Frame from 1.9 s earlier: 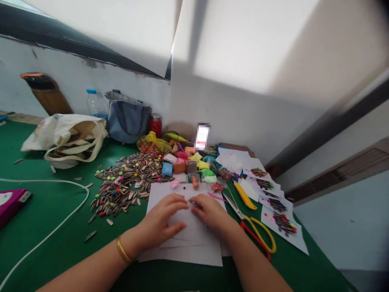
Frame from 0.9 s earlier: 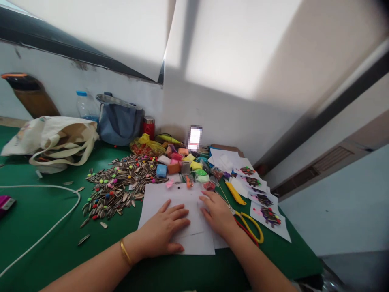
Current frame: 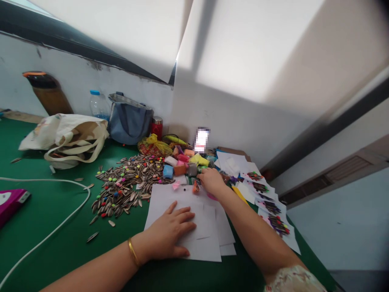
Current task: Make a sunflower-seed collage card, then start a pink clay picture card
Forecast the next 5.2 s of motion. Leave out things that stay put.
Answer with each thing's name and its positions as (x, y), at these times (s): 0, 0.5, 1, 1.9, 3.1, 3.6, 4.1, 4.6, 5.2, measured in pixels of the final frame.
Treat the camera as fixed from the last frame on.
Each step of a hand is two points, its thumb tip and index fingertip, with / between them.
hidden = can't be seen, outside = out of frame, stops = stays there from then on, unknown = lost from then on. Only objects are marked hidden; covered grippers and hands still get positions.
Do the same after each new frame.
black pen: hidden hidden (218, 163) (219, 193) (218, 197) (214, 200) (216, 195) (208, 207) (194, 219)
small white paper card: (194, 222) (194, 223) (195, 223) (198, 219) (192, 212) (188, 212) stops
left hand: (189, 260)/(199, 228) (189, 260)/(198, 229) (189, 260)/(198, 229) (191, 250)/(199, 226) (175, 234)/(183, 209) (172, 240)/(184, 210) (171, 235)/(183, 213) (171, 225)/(178, 207) (170, 225)/(178, 207)
right hand: (202, 178)/(201, 179) (202, 172)/(201, 170) (216, 162)/(217, 162) (212, 194)/(210, 186) (209, 192)/(206, 191) (207, 193)/(203, 191) (210, 189)/(204, 189) (198, 204)/(196, 202) (181, 217)/(177, 216)

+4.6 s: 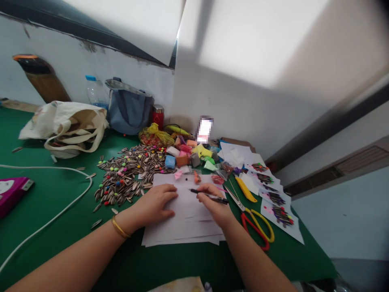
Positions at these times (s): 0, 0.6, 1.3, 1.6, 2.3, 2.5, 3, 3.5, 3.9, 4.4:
black pen: (210, 196) (196, 208) (194, 208) (194, 208) (195, 207) (195, 206) (195, 206) (196, 206) (194, 210) (194, 210)
right hand: (199, 194)/(198, 191) (183, 206)/(178, 205) (182, 206)/(179, 207) (182, 207)/(179, 207) (185, 204)/(182, 205) (186, 203)/(183, 205) (186, 202)/(183, 203) (187, 202)/(183, 203) (182, 209)/(178, 210) (182, 208)/(178, 209)

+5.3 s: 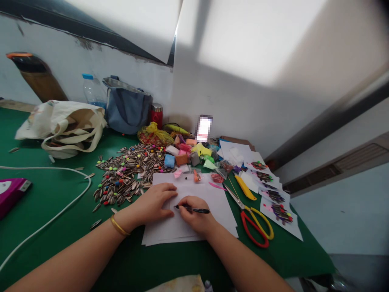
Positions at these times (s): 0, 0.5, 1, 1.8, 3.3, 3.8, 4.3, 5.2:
black pen: (193, 209) (194, 209) (197, 207) (201, 203) stops
right hand: (181, 208)/(178, 208) (182, 207)/(179, 208) (187, 205)/(184, 208) (190, 200)/(188, 202) (190, 199)/(186, 200) (190, 199)/(187, 200) (191, 200)/(187, 202) (188, 200)/(185, 201)

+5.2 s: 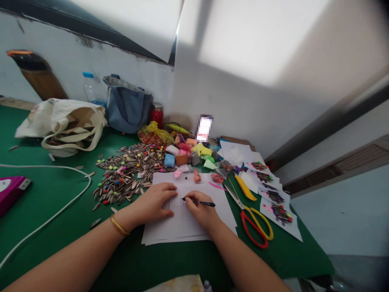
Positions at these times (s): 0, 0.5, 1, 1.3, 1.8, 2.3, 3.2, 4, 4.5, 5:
black pen: (199, 202) (197, 202) (201, 199) (206, 197) (212, 195) (215, 198) (204, 207) (213, 200) stops
right hand: (188, 199)/(185, 200) (187, 199)/(182, 199) (191, 195)/(188, 194) (197, 193)/(193, 194) (203, 194)/(202, 198) (205, 196)/(202, 200) (193, 205)/(189, 205) (204, 200)/(201, 202) stops

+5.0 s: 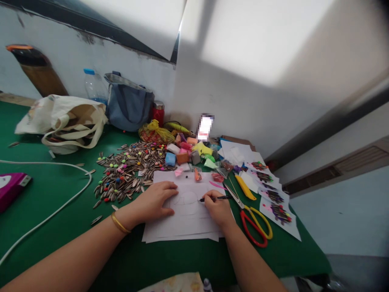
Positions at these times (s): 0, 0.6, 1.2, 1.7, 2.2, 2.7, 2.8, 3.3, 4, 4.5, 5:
black pen: (214, 199) (210, 204) (208, 205) (208, 205) (208, 204) (209, 203) (210, 203) (209, 204) (212, 202) stops
right hand: (207, 198)/(203, 200) (199, 202)/(196, 205) (198, 202)/(194, 205) (198, 203)/(194, 207) (199, 202)/(195, 206) (200, 201)/(197, 204) (200, 201)/(197, 204) (200, 202)/(197, 205) (203, 200)/(199, 203) stops

